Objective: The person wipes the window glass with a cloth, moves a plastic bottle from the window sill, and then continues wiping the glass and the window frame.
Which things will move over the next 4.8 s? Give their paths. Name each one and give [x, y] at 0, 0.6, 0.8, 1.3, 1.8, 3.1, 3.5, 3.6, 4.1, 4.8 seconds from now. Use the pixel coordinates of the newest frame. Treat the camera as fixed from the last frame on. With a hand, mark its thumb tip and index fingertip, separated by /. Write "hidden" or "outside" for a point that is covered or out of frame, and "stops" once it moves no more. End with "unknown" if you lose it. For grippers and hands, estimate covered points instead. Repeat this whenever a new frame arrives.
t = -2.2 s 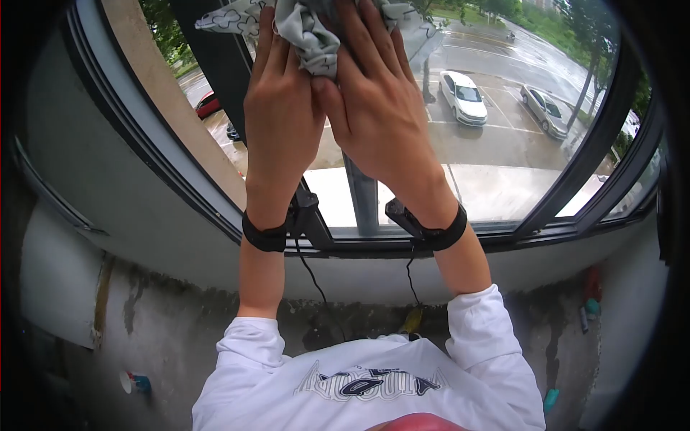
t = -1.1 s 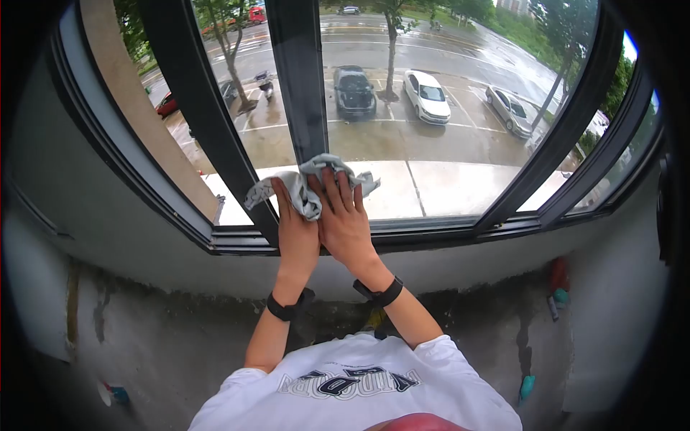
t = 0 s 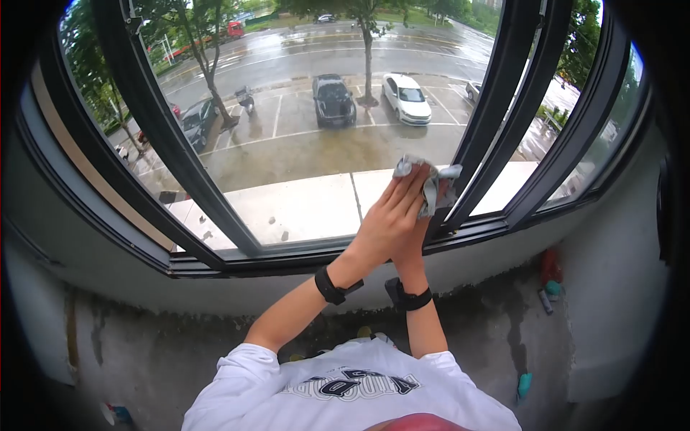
gray floral-patterned cloth: [428, 183] [396, 72] [373, 86] [269, 223] [327, 150] [309, 181] [269, 214] [275, 247] [187, 174] [344, 157]
left hand: [407, 215]/[416, 189] [381, 124]/[382, 91] [354, 141]/[354, 109] [263, 242]/[252, 227] [309, 191]/[312, 173] [285, 212]/[291, 185] [259, 238]/[255, 219] [268, 265]/[263, 246] [200, 209]/[181, 182] [323, 197]/[327, 166]
right hand: [383, 203]/[411, 174] [371, 123]/[403, 79] [336, 134]/[368, 87] [271, 240]/[285, 210] [304, 182]/[333, 140] [287, 220]/[305, 186] [273, 244]/[275, 218] [281, 266]/[279, 244] [206, 215]/[191, 179] [322, 193]/[327, 154]

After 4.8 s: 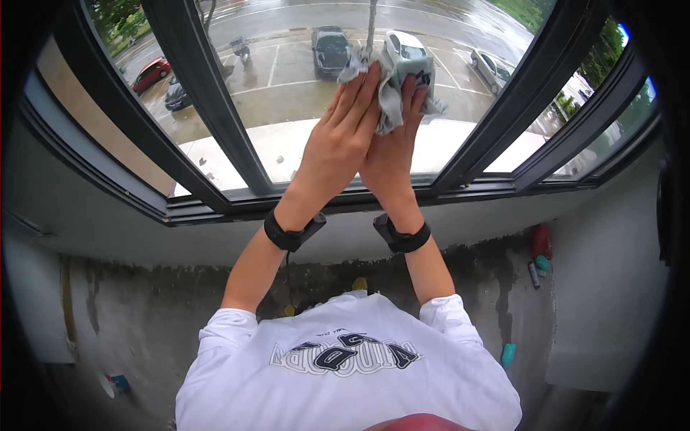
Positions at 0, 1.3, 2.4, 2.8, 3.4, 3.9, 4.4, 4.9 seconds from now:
gray floral-patterned cloth: [390, 88] [403, 292] [544, 293] [566, 263] [625, 169] [605, 137] [593, 145] [595, 144]
left hand: [365, 127]/[375, 94] [399, 289]/[405, 285] [545, 297]/[545, 293] [569, 267]/[568, 264] [622, 177]/[626, 170] [594, 148]/[605, 138] [580, 161]/[590, 147] [583, 161]/[593, 145]
right hand: [358, 125]/[371, 84] [387, 313]/[413, 288] [533, 309]/[542, 295] [558, 278]/[564, 264] [617, 179]/[629, 168] [589, 158]/[605, 141] [587, 166]/[594, 150] [586, 164]/[595, 148]

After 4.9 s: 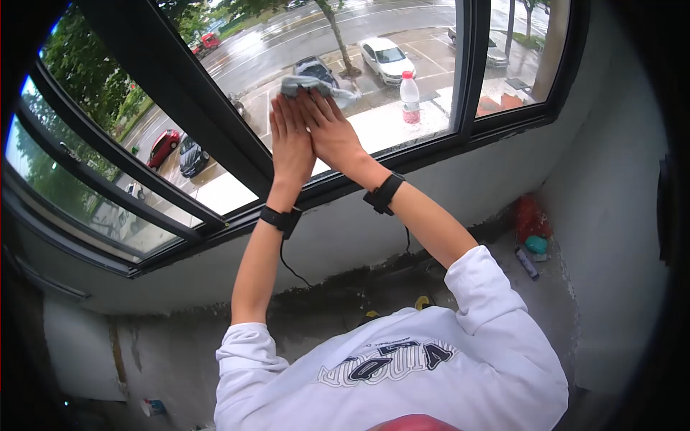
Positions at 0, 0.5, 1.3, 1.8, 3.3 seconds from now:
gray floral-patterned cloth: [310, 91] [342, 44] [363, 126] [297, 99] [379, 88]
left hand: [304, 134]/[294, 100] [334, 96]/[332, 57] [360, 161]/[350, 128] [290, 131]/[263, 107] [372, 129]/[374, 94]
right hand: [311, 133]/[298, 101] [343, 93]/[335, 57] [361, 160]/[353, 129] [298, 131]/[290, 99] [368, 126]/[370, 89]

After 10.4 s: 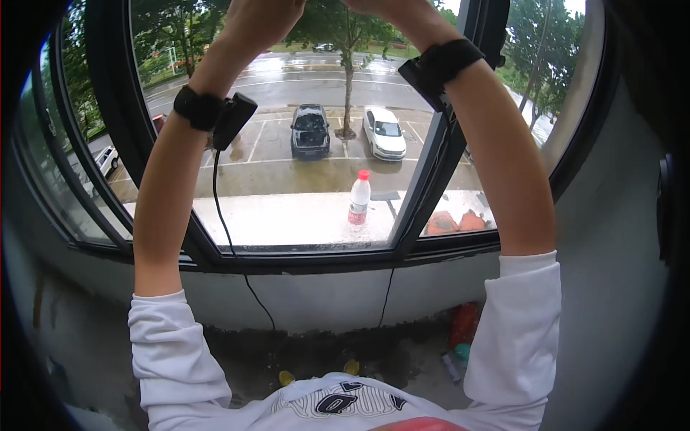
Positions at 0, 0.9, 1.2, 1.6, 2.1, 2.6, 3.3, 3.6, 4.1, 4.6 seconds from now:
gray floral-patterned cloth: hidden [337, 86] [357, 52] [372, 230] [390, 286] [406, 298] [454, 254] [520, 208] [519, 163] [484, 140]
left hand: outside [298, 129]/[313, 89] [335, 104]/[359, 64] [356, 260]/[367, 242] [375, 306]/[388, 290] [392, 319]/[405, 304] [448, 269]/[455, 257] [506, 208]/[517, 195] [508, 157]/[519, 149] [479, 176]/[476, 150]
right hand: outside [309, 118]/[316, 71] [346, 93]/[367, 47] [349, 263]/[370, 233] [379, 314]/[391, 286] [391, 329]/[408, 300] [469, 286]/[468, 267] [508, 241]/[506, 227] [515, 204]/[524, 180] [489, 182]/[481, 146]

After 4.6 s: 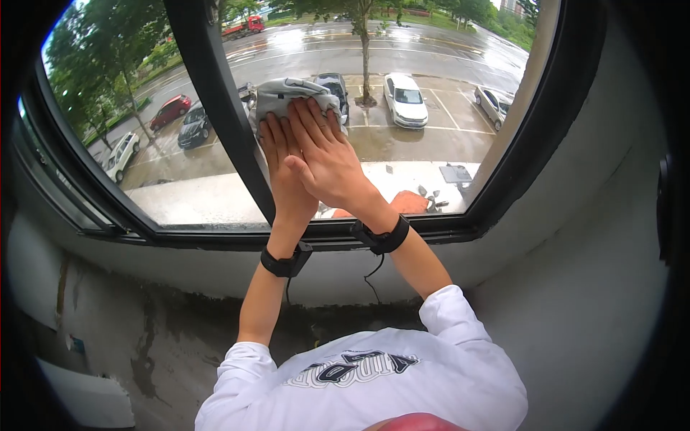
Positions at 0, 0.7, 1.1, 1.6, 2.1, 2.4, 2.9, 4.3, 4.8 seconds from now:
gray floral-patterned cloth: [296, 102] [487, 93] [358, 151] [366, 24] [393, 161] [424, 40] [396, 157] [306, 85] [318, 186]
left hand: [316, 152]/[289, 118] [478, 140]/[492, 103] [365, 194]/[356, 154] [380, 91]/[369, 36] [385, 201]/[390, 165] [425, 100]/[429, 49] [389, 192]/[393, 159] [335, 140]/[300, 95] [339, 220]/[324, 187]
right hand: [282, 165]/[293, 113] [481, 121]/[498, 97] [351, 187]/[361, 153] [365, 71]/[376, 22] [383, 192]/[395, 160] [419, 78]/[431, 39] [384, 186]/[400, 155] [296, 132]/[293, 88] [314, 215]/[309, 186]

